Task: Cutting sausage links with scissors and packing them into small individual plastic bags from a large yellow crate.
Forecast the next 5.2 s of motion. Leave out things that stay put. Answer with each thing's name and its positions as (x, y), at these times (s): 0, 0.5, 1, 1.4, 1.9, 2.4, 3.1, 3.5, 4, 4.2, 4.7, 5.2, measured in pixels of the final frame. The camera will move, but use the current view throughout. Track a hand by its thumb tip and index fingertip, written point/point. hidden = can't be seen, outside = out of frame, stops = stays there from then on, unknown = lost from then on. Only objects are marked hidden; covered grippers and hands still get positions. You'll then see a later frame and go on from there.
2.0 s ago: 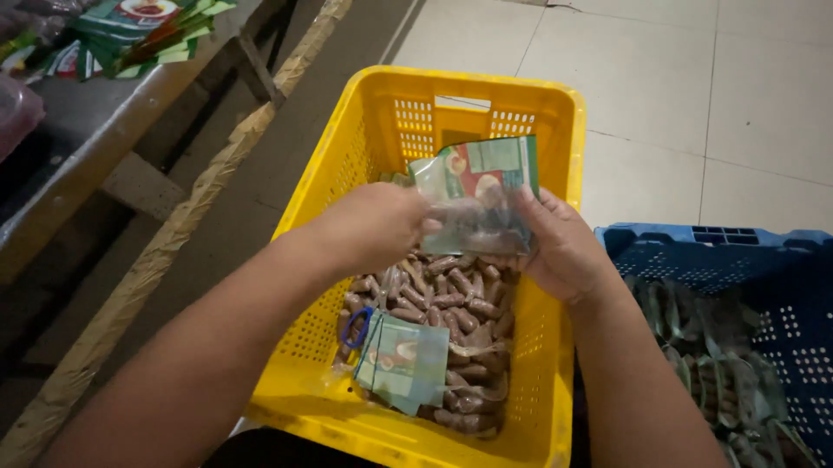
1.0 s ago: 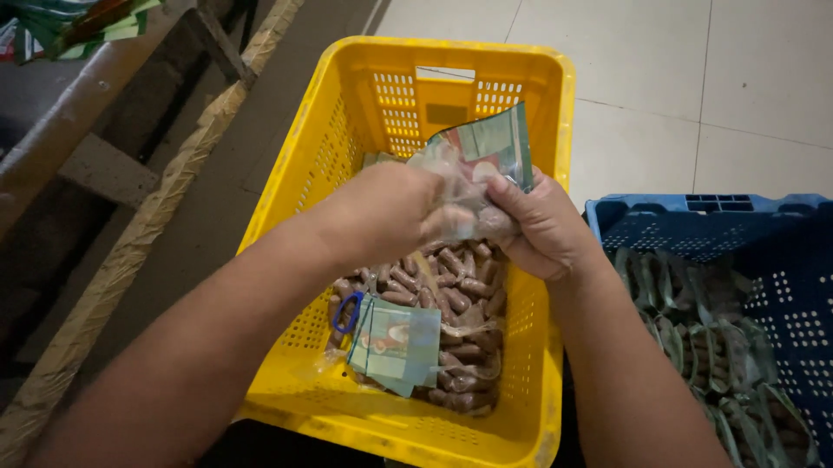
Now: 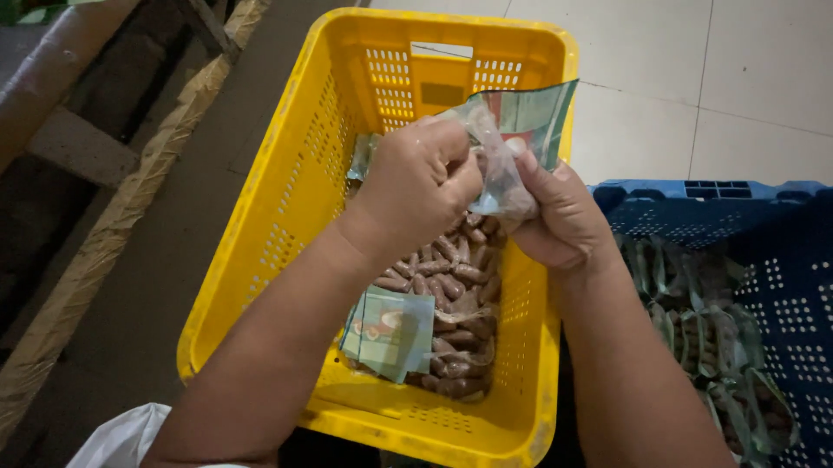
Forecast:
green printed plastic pouch: (510, 149) (522, 142) (519, 137) (522, 129) (495, 151) (469, 176) (477, 176) (496, 165) (510, 164) (508, 162) (527, 151) (512, 148)
bunch of clear casing strips: (479, 159) (459, 181) (358, 263) (363, 249) (371, 227) (417, 259) (442, 245) (440, 232) (454, 221) (456, 203) (434, 193) (413, 200)
small brown sausage link: hidden hidden hidden hidden (381, 150) (452, 176) (471, 165) (494, 157) (505, 163) (499, 158) (516, 139) hidden
left hand: (477, 162)/(456, 181) (441, 151)/(412, 141) (371, 231)/(406, 223) (387, 249)/(393, 242) (375, 176)/(353, 186) (443, 209)/(424, 219) (474, 187)/(464, 170) (479, 181)/(489, 166) (489, 153)/(468, 160) (474, 156)/(451, 156) (426, 149)/(418, 147) (397, 262)/(399, 261)
right hand: (522, 149)/(503, 128) (530, 154)/(519, 130) (534, 150)/(521, 124) (573, 123)/(530, 118) (551, 126)/(497, 116) (499, 159)/(474, 159) (487, 157)/(480, 160) (508, 139)/(497, 142) (517, 145)/(500, 144) (518, 146)/(499, 145) (531, 144)/(517, 137) (530, 144)/(518, 142)

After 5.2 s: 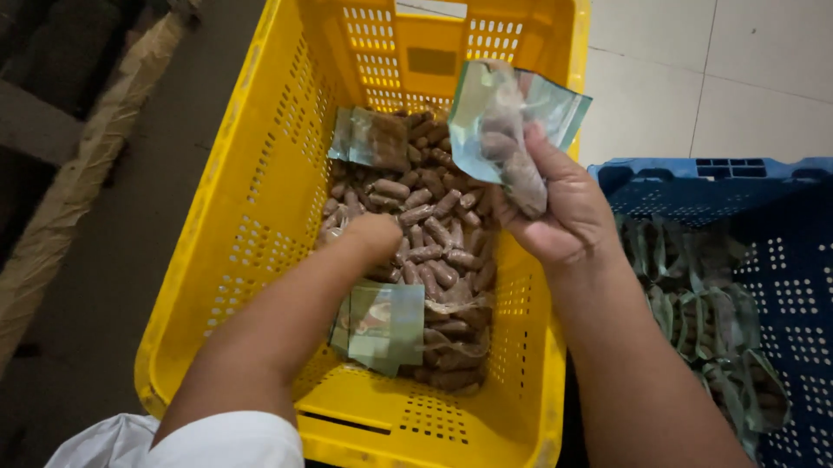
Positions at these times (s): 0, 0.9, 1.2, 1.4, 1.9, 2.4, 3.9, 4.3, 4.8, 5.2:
green printed plastic pouch: (512, 130) (491, 142) (483, 150) (482, 159) (511, 169) (516, 135) (498, 161) (484, 169) (488, 173) (487, 181)
bunch of clear casing strips: (398, 192) (355, 206) (387, 201) (410, 204) (466, 185) (374, 229) (405, 170) (368, 122) (373, 118) (379, 140)
small brown sausage link: hidden (366, 141) (394, 125) (440, 126) (499, 143) hidden hidden hidden hidden hidden
small brown sausage link: hidden hidden hidden hidden hidden hidden (411, 99) (453, 130) (471, 135) (487, 136)
left hand: (384, 250)/(386, 248) (360, 134)/(345, 121) (380, 112)/(357, 113) (417, 113)/(390, 117) (471, 154)/(454, 156) (398, 186)/(394, 203) (440, 112)/(420, 80) (461, 138)/(429, 119) (487, 162)/(462, 154) (478, 158)/(458, 172)
right hand: (533, 126)/(518, 123) (560, 106)/(488, 110) (557, 105)/(477, 116) (515, 134)/(473, 135) (526, 123)/(491, 130) (563, 118)/(517, 115) (532, 114)/(493, 121) (499, 137)/(474, 130) (495, 145)/(479, 143) (513, 132)/(473, 146)

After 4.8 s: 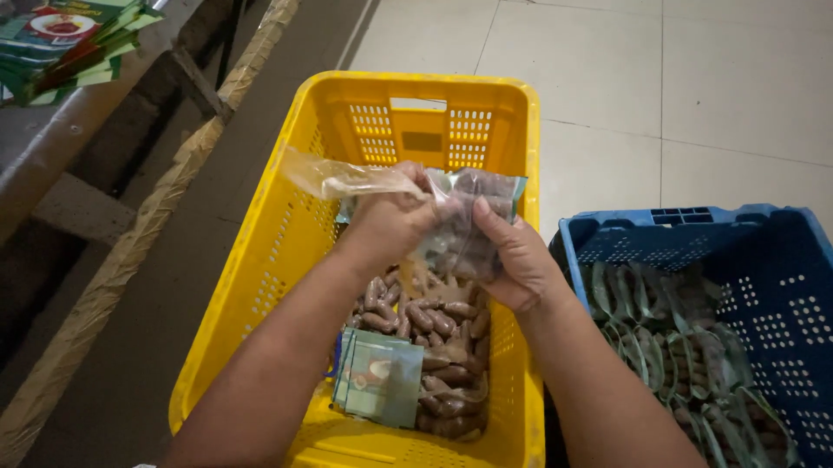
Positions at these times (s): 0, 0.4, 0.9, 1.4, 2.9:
green printed plastic pouch: (469, 221) (468, 227) (465, 226) (474, 229) (449, 261)
bunch of clear casing strips: (377, 183) (382, 199) (382, 177) (404, 189) (375, 283)
small brown sausage link: (453, 192) (464, 192) (474, 188) (481, 187) hidden
left hand: (466, 212)/(447, 208) (458, 209)/(444, 221) (461, 207)/(438, 215) (454, 197)/(441, 208) (390, 226)/(376, 246)
right hand: (472, 199)/(461, 198) (485, 189)/(457, 201) (490, 193)/(452, 204) (491, 195)/(457, 202) (469, 221)/(429, 226)

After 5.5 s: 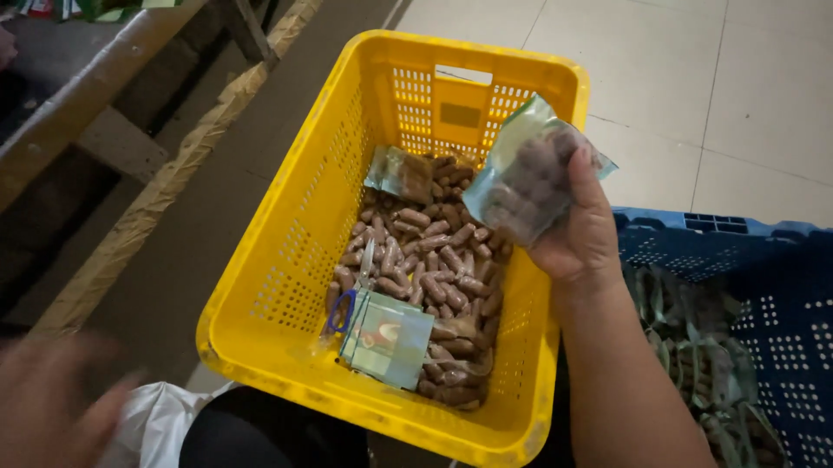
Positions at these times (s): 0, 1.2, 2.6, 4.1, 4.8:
green printed plastic pouch: (534, 172) (509, 175) (520, 169) (439, 145) (439, 145)
green printed plastic pouch: (392, 339) (392, 339) (392, 339) (400, 333) (403, 264)
left hand: (175, 340)/(140, 341) (483, 128)/(456, 129) (503, 135)/(479, 151) (393, 324)/(395, 306) (398, 259)/(396, 256)
right hand: (582, 151)/(544, 140) (550, 148)/(517, 148) (564, 145)/(521, 143) (582, 143)/(573, 139) (513, 177)/(506, 182)

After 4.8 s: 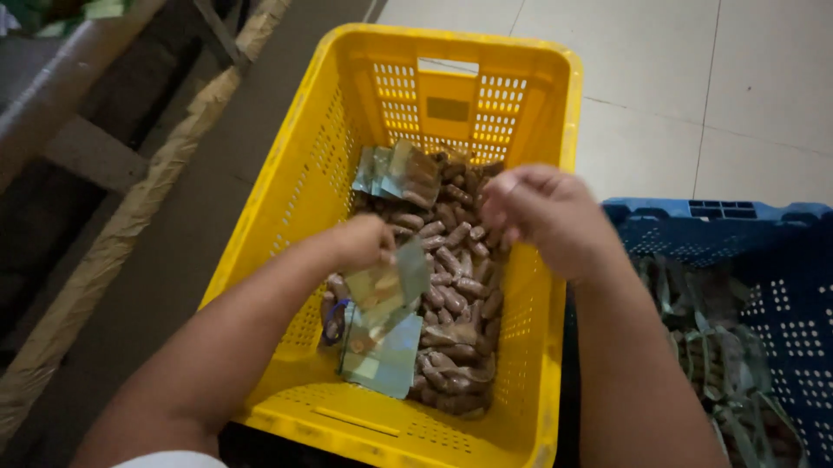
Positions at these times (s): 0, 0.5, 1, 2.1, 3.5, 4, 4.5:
green printed plastic pouch: (389, 283) (461, 187) (451, 220) (494, 219) (502, 223) (491, 232) (473, 250)
small brown sausage link: hidden hidden hidden hidden (443, 187) (471, 208) (467, 214)
left hand: (390, 268)/(388, 265) (409, 191)/(419, 186) (421, 175)/(421, 170) (494, 220)/(472, 205) (435, 213)/(436, 176) (466, 227)/(466, 210) (464, 209)/(460, 209)
right hand: (502, 183)/(495, 189) (549, 152)/(481, 180) (466, 207)/(414, 237) (492, 183)/(505, 195) (516, 184)/(507, 165) (487, 190)/(474, 182) (468, 231)/(455, 205)

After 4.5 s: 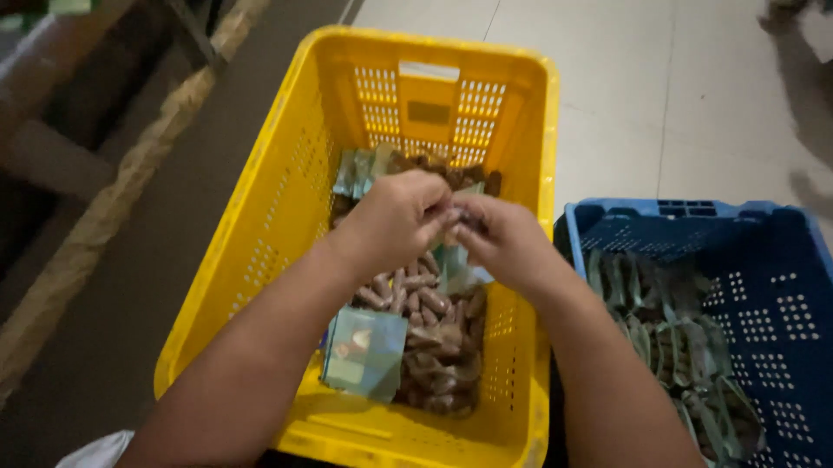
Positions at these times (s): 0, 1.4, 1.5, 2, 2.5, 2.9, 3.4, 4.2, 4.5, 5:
green printed plastic pouch: (458, 254) (461, 230) (458, 230) (455, 245) (444, 257) (454, 254) (456, 232) (443, 250) (443, 250) (445, 239)
small brown sausage link: hidden (422, 235) (423, 232) (432, 203) (443, 209) hidden hidden hidden hidden hidden
left hand: (450, 214)/(446, 214) (418, 264)/(418, 266) (414, 233)/(413, 229) (450, 216)/(438, 197) (450, 191)/(435, 198) (420, 168)/(401, 172) (441, 313)/(432, 311) (453, 225)/(438, 206) (439, 201)/(437, 211) (401, 191)/(402, 166)
right hand: (455, 235)/(441, 210) (486, 188)/(474, 194) (483, 187)/(471, 192) (459, 212)/(442, 198) (441, 235)/(440, 224) (452, 225)/(466, 243) (477, 193)/(463, 206) (454, 202)/(446, 212) (438, 237)/(442, 240) (456, 206)/(444, 203)

